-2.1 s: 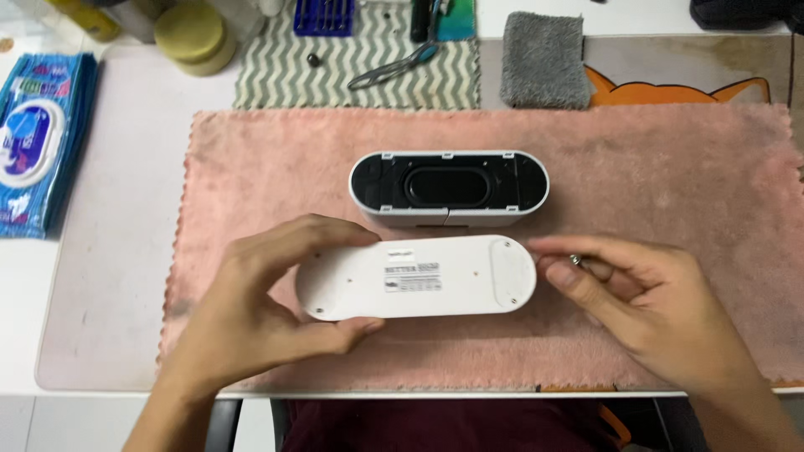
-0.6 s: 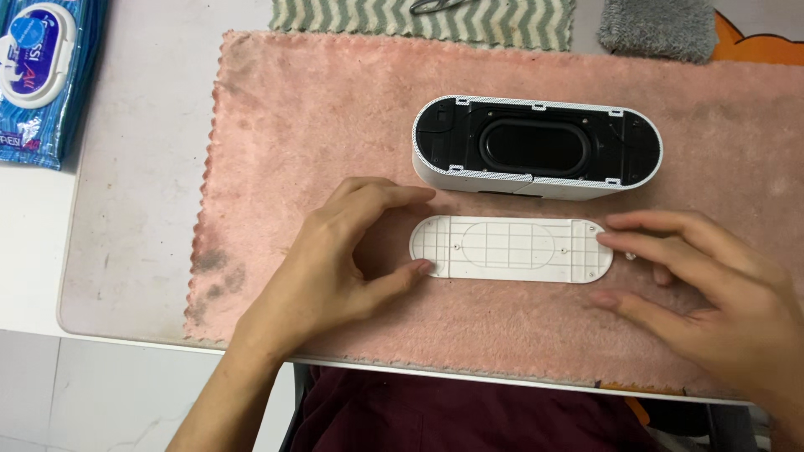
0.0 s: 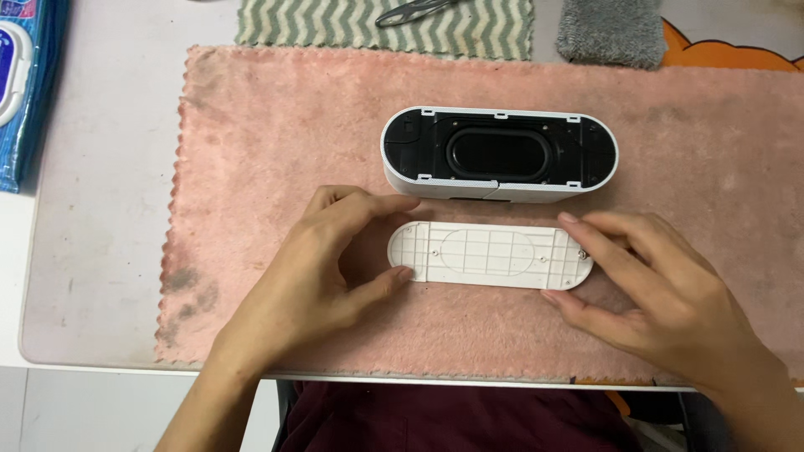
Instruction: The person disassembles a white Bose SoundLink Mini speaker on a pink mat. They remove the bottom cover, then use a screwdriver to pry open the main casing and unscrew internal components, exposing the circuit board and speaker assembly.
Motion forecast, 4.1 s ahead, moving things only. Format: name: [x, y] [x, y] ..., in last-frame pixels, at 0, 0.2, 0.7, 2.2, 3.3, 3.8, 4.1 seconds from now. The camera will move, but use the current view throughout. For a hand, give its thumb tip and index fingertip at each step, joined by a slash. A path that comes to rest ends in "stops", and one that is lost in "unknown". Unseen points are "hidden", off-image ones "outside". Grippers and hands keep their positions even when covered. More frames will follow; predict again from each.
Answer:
white oval bottom cover: [490, 255] [498, 258] [502, 263] [516, 318] [569, 270] [583, 248] [557, 260]
thin metal precision screwdriver: [584, 255] [592, 267] [600, 270] [623, 317] [685, 290] [697, 273] [664, 292]
left hand: [403, 278]/[424, 206] [406, 272]/[423, 203] [404, 248]/[424, 211] [412, 274]/[417, 307] [406, 266]/[408, 271] [428, 285]/[419, 284] [425, 285]/[423, 283]
right hand: [550, 292]/[567, 224] [554, 295]/[580, 236] [553, 297]/[579, 241] [576, 351]/[593, 283] [648, 341]/[622, 266] [650, 318]/[640, 250] [638, 318]/[607, 270]

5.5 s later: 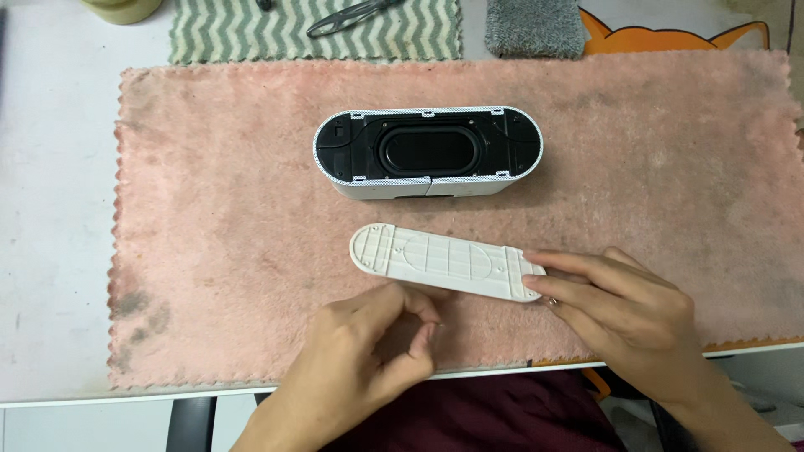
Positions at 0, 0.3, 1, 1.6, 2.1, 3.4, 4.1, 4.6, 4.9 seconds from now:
white oval bottom cover: [447, 262] [444, 265] [449, 265] [455, 262] [457, 240] [447, 219] stops
thin metal precision screwdriver: [553, 301] [548, 305] [555, 297] [559, 274] [565, 286] [533, 302] [532, 307] [562, 298] [551, 245]
tiny silver screw: [441, 325] [459, 347] [478, 336] hidden hidden hidden hidden hidden hidden
left hand: [429, 336]/[429, 327] [453, 352]/[455, 353] [474, 346]/[466, 341] [494, 312]/[480, 321] [491, 299]/[480, 302] [435, 282]/[413, 286] outside outside outside
right hand: [547, 289]/[527, 280] [541, 293]/[524, 286] [557, 285]/[532, 276] [542, 265]/[540, 260] [540, 276]/[529, 258] [532, 304]/[521, 297] [536, 312]/[533, 313] [566, 307]/[567, 307] [584, 98]/[562, 108]

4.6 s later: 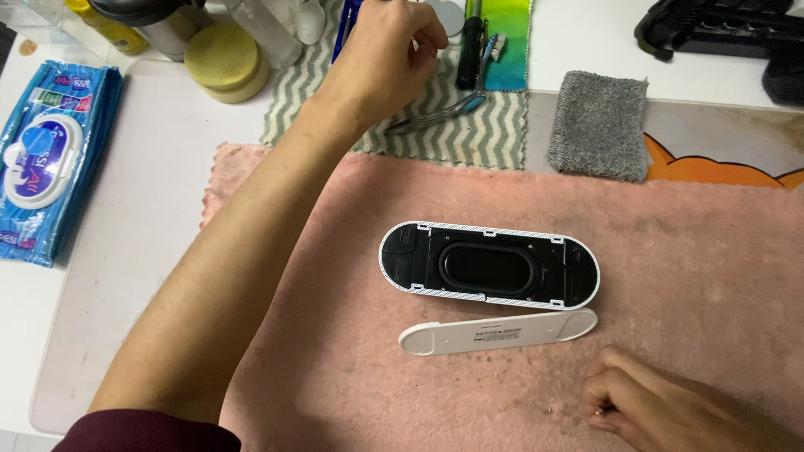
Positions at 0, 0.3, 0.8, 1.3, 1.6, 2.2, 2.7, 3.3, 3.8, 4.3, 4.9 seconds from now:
white Bose speaker body: [487, 266] [487, 266] [487, 266] [487, 266] [486, 262] [486, 264] [442, 254] [468, 275] [472, 267] [487, 263] [489, 266]
white oval bottom cover: [498, 331] [498, 331] [498, 331] [498, 331] [498, 331] [502, 335] [569, 284] [478, 278] [463, 283] [477, 287] [476, 290]
thin metal precision screwdriver: [599, 411] [595, 359] [585, 244] [571, 73] [639, 220] [633, 346] [752, 294] [653, 256] [547, 290] [632, 163] hidden
folded gray cloth: [599, 126] [599, 126] [599, 126] [599, 126] [599, 126] [599, 126] [599, 126] [599, 126] [599, 126] [598, 118] [638, 117]
left hand: [416, 51]/[441, 50] [422, 52]/[442, 44] [370, 115]/[383, 116] [411, 291]/[423, 205] [437, 315]/[456, 222] [440, 310]/[453, 228] [440, 314]/[449, 222] [448, 328]/[446, 224] [449, 329]/[439, 248] [451, 330]/[441, 246] [447, 336]/[439, 252]
right hand: [604, 421]/[605, 423] [649, 240]/[625, 244] [448, 50]/[450, 52] [561, 90]/[536, 87] [626, 237]/[603, 232] [592, 346]/[617, 332] [677, 303]/[664, 257] [580, 269]/[567, 232] [501, 334]/[496, 236] [607, 187]/[606, 154] [704, 70]/[667, 72]

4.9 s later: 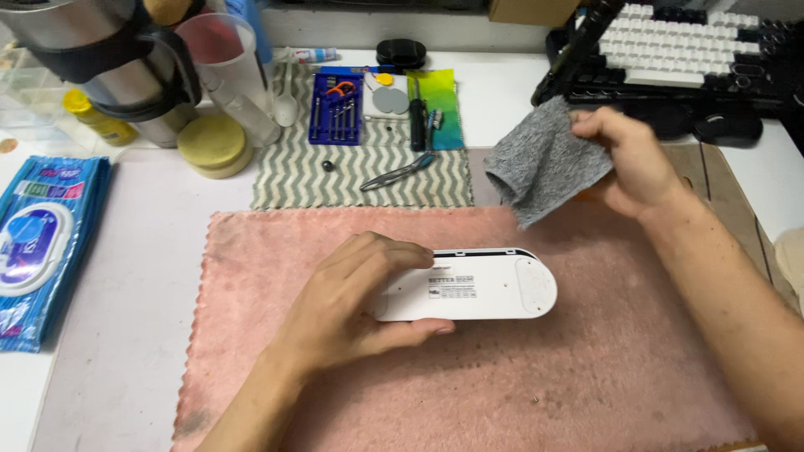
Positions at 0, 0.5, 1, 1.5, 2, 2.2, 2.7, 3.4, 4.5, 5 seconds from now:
white Bose speaker body: [465, 279] [446, 291] [445, 288] [443, 291] [458, 289] [471, 279] [470, 278] [470, 280] [458, 282] [448, 284]
white oval bottom cover: [462, 288] [401, 319] [360, 329] [346, 329] [459, 267] [528, 192] [533, 181] stops
thin metal precision screwdriver: hidden hidden hidden [256, 136] [513, 259] [529, 225] [557, 167] hidden hidden hidden
folded gray cloth: [546, 161] [394, 174] [186, 181] [175, 209] stops
left hand: [446, 334]/[429, 268] [438, 337]/[422, 270] [431, 345]/[430, 281] [432, 340]/[425, 279] [441, 328]/[409, 237] [445, 330]/[417, 216] [442, 333]/[431, 234] [442, 339]/[435, 243] [431, 335]/[430, 250] [426, 329]/[421, 261]
right hand: [579, 126]/[556, 129] [377, 127]/[388, 140] [175, 142]/[177, 158] [217, 160]/[219, 146] [500, 312]/[476, 253] [544, 237]/[534, 183] [560, 207]/[538, 175] [513, 199]/[504, 170] [246, 32]/[242, 22] [437, 106]/[449, 125]

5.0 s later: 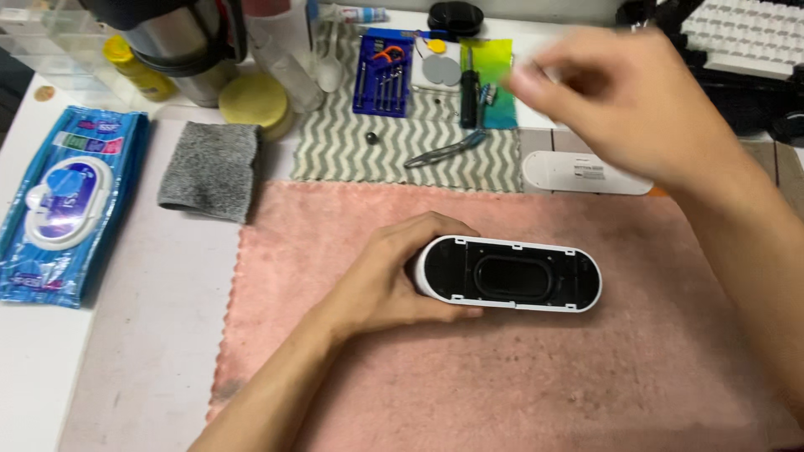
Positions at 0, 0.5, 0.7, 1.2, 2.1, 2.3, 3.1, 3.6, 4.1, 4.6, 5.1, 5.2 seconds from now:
white Bose speaker body: [507, 274] [528, 260] [532, 254] [514, 262] [534, 278] [542, 288] [544, 272] [543, 268] [510, 271] [505, 266] stops
thin metal precision screwdriver: hidden [618, 234] [639, 237] [647, 258] [668, 308] [649, 354] hidden hidden hidden [613, 283] [605, 283] [597, 288]
left hand: [478, 317]/[475, 245] [501, 306]/[501, 236] [494, 317]/[477, 194] [480, 300]/[470, 222] [488, 313]/[483, 229] [482, 275]/[489, 244] [475, 275]/[492, 258] [491, 285]/[465, 256] [491, 318]/[457, 233] [479, 309]/[465, 219] [485, 295]/[476, 234] [488, 297]/[476, 233]
right hand: [513, 76]/[521, 98] [586, 287]/[560, 223] [592, 295]/[593, 211] [565, 301]/[590, 253] [573, 321]/[594, 239] [582, 341]/[589, 301] [580, 291]/[601, 289] [571, 329]/[607, 281] [538, 325]/[569, 226] [543, 321]/[562, 233] [540, 317]/[553, 232] [534, 316]/[550, 236]

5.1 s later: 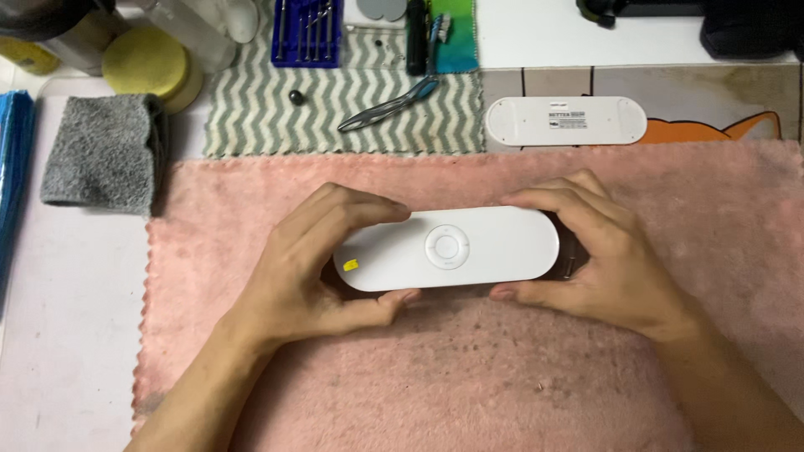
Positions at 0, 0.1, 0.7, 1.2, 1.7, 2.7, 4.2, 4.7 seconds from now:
white Bose speaker body: [446, 249] [445, 249] [445, 246] [447, 246] [447, 244] [469, 239] [429, 263] [416, 267]
thin metal precision screwdriver: [570, 261] [564, 265] [562, 266] [562, 268] [560, 270] hidden [529, 217] [529, 217]
left hand: [415, 292]/[401, 218] [420, 293]/[401, 217] [396, 293]/[374, 212] [398, 288]/[376, 226] [396, 286]/[379, 223] [422, 233]/[399, 189] [391, 281]/[376, 228] [378, 288]/[372, 229]
right hand: [497, 303]/[510, 202] [492, 300]/[509, 206] [489, 299]/[500, 203] [491, 295]/[502, 199] [491, 295]/[503, 196] [707, 198]/[567, 151] [353, 11]/outside [322, 42]/outside

